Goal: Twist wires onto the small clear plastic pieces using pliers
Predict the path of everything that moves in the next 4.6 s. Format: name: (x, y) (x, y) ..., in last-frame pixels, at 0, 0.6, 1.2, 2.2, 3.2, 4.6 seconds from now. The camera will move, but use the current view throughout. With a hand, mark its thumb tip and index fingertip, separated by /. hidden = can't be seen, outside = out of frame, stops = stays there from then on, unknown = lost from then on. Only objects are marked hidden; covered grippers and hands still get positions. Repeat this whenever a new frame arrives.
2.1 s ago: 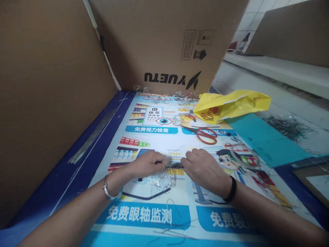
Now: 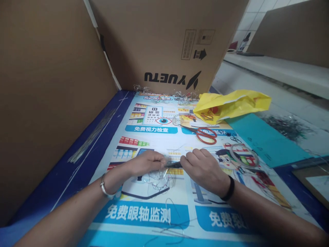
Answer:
yellow-handled pliers: (180, 165) (181, 162) (182, 159) (184, 158) (183, 160) (180, 165)
woven silver wire piece: (161, 177) (161, 176) (162, 170) (163, 171) (164, 174) (172, 176)
left hand: (164, 166)/(156, 169) (164, 164)/(161, 169) (163, 158)/(163, 164) (163, 162)/(164, 163) (163, 157)/(165, 161) (171, 165)/(174, 168)
right hand: (185, 160)/(185, 162) (185, 160)/(186, 163) (188, 155)/(183, 152) (182, 160)/(183, 160) (183, 162)/(184, 161) (181, 166)/(182, 166)

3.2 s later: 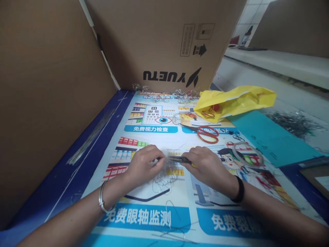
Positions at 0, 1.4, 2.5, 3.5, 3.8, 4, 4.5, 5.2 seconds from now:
yellow-handled pliers: (184, 160) (181, 166) (181, 160) (177, 158) (177, 158) (178, 161) (178, 159) (180, 158)
woven silver wire piece: (163, 176) (172, 178) (168, 173) (171, 174) (168, 173) (163, 170) (162, 168) (170, 171)
left hand: (162, 158)/(164, 162) (170, 166)/(174, 169) (165, 159)/(168, 161) (167, 161)/(174, 161) (165, 158)/(168, 161) (160, 153)/(164, 154) (159, 150)/(163, 154) (165, 155)/(167, 160)
right hand: (183, 163)/(185, 162) (182, 167)/(182, 167) (173, 164)/(174, 167) (172, 164)/(177, 168) (171, 166)/(174, 170) (171, 169)/(168, 164) (170, 167)/(166, 158) (175, 163)/(171, 162)

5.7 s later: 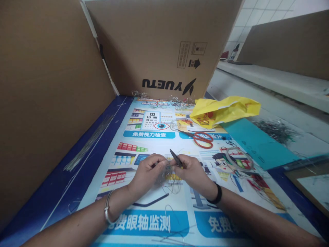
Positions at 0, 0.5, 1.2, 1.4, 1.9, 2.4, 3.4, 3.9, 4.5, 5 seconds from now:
yellow-handled pliers: (179, 162) (178, 161) (190, 147) (185, 158) (177, 163) stops
woven silver wire piece: (169, 176) (168, 177) (165, 171) (164, 172) (166, 174) (166, 175) (168, 175) (167, 176) stops
left hand: (166, 161)/(167, 165) (165, 161)/(168, 164) (159, 157)/(163, 158) (159, 159)/(164, 160) (162, 161)/(165, 163) (162, 161)/(164, 164) (161, 160)/(164, 162) (163, 163)/(163, 163) (161, 165)/(162, 165) (163, 164)/(164, 169)
right hand: (174, 167)/(171, 166) (172, 167)/(170, 167) (189, 150)/(180, 149) (181, 161)/(177, 158) (180, 165)/(180, 159) (183, 163)/(179, 157) (181, 163)/(181, 162) (177, 167)/(180, 164) (179, 168)/(181, 163) (180, 165)/(182, 164)

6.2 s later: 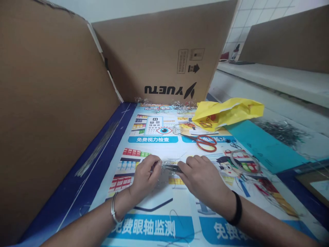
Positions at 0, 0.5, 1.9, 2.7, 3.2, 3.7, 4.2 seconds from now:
yellow-handled pliers: (177, 169) (173, 163) (173, 163) (176, 162) (177, 163) (177, 166) (176, 166)
right hand: (179, 172)/(182, 170) (178, 164)/(178, 163) (175, 165)/(177, 163) (176, 166)/(179, 163) (178, 166)/(180, 163) (179, 168)/(182, 168) (178, 167)/(180, 166)

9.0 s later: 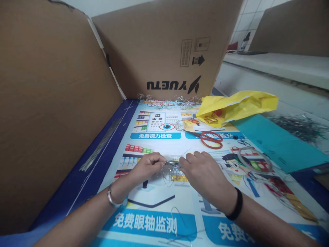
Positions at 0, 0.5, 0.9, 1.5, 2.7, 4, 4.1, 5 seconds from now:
yellow-handled pliers: (179, 164) (179, 165) (180, 166) (179, 163) (184, 153) stops
woven silver wire piece: (169, 172) (168, 172) (168, 172) (167, 170) (166, 161) (166, 163) (167, 164) (169, 164)
left hand: (162, 165)/(166, 169) (164, 165)/(167, 169) (164, 165)/(167, 168) (164, 162)/(165, 166) (160, 154)/(162, 156) (153, 163)/(159, 156) (154, 165)/(159, 159) (161, 168)/(163, 168)
right hand: (183, 164)/(185, 167) (181, 168)/(185, 169) (180, 169)/(185, 170) (179, 167)/(184, 166) (183, 153)/(180, 151) (179, 164)/(173, 156) (179, 164)/(172, 156) (176, 162)/(175, 163)

